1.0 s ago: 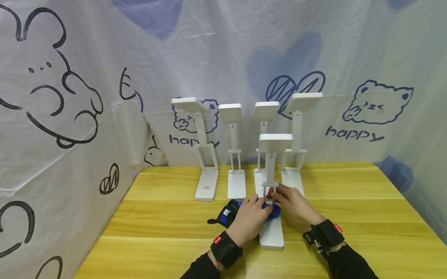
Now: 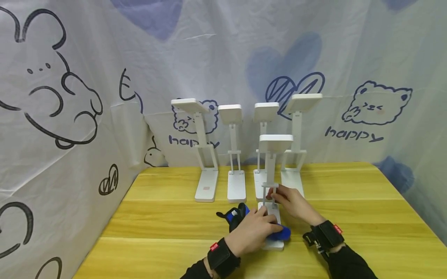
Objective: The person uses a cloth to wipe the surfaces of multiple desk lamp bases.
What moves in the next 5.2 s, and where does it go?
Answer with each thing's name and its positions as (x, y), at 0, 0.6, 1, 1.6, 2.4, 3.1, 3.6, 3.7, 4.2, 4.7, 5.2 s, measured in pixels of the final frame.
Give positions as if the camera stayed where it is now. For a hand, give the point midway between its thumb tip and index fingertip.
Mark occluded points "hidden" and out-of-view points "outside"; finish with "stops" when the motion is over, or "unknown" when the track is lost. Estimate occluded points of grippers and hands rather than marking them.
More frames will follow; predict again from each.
blue and black cleaning cloth: (251, 222) (241, 222) (237, 214) (240, 212) (252, 220) (251, 225) (239, 218) (239, 216) (235, 211) (248, 213) (253, 219)
left hand: (274, 228) (258, 229) (257, 215) (263, 209) (273, 221) (267, 237) (256, 222) (255, 219) (256, 208) (269, 213) (274, 220)

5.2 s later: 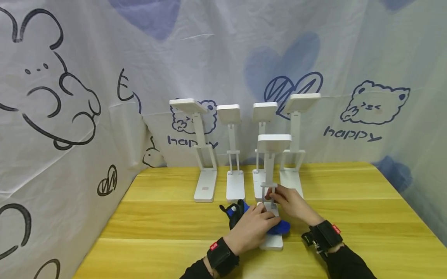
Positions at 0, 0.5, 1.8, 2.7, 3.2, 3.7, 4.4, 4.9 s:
blue and black cleaning cloth: (251, 219) (249, 222) (217, 219) stops
white folding desk lamp: (269, 185) (269, 185) (269, 185) (269, 185) (275, 187) (294, 190) (322, 188) (333, 177)
left hand: (272, 220) (262, 230) (236, 213) stops
right hand: (266, 192) (267, 193) (270, 200) (255, 230) (260, 232) (275, 234) (291, 228) (304, 217)

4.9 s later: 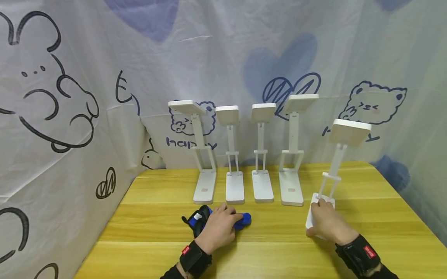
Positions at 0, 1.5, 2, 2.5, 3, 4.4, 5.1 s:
blue and black cleaning cloth: (217, 221) (217, 221) (216, 221) (217, 221) (217, 221) (214, 221) (227, 228)
white folding desk lamp: (332, 177) (331, 158) (326, 152) (323, 150) stops
left hand: (236, 216) (237, 216) (236, 216) (236, 216) (236, 215) (221, 208) (227, 204)
right hand: (304, 217) (309, 199) (308, 191) (307, 187) (305, 187) (272, 197) (254, 206)

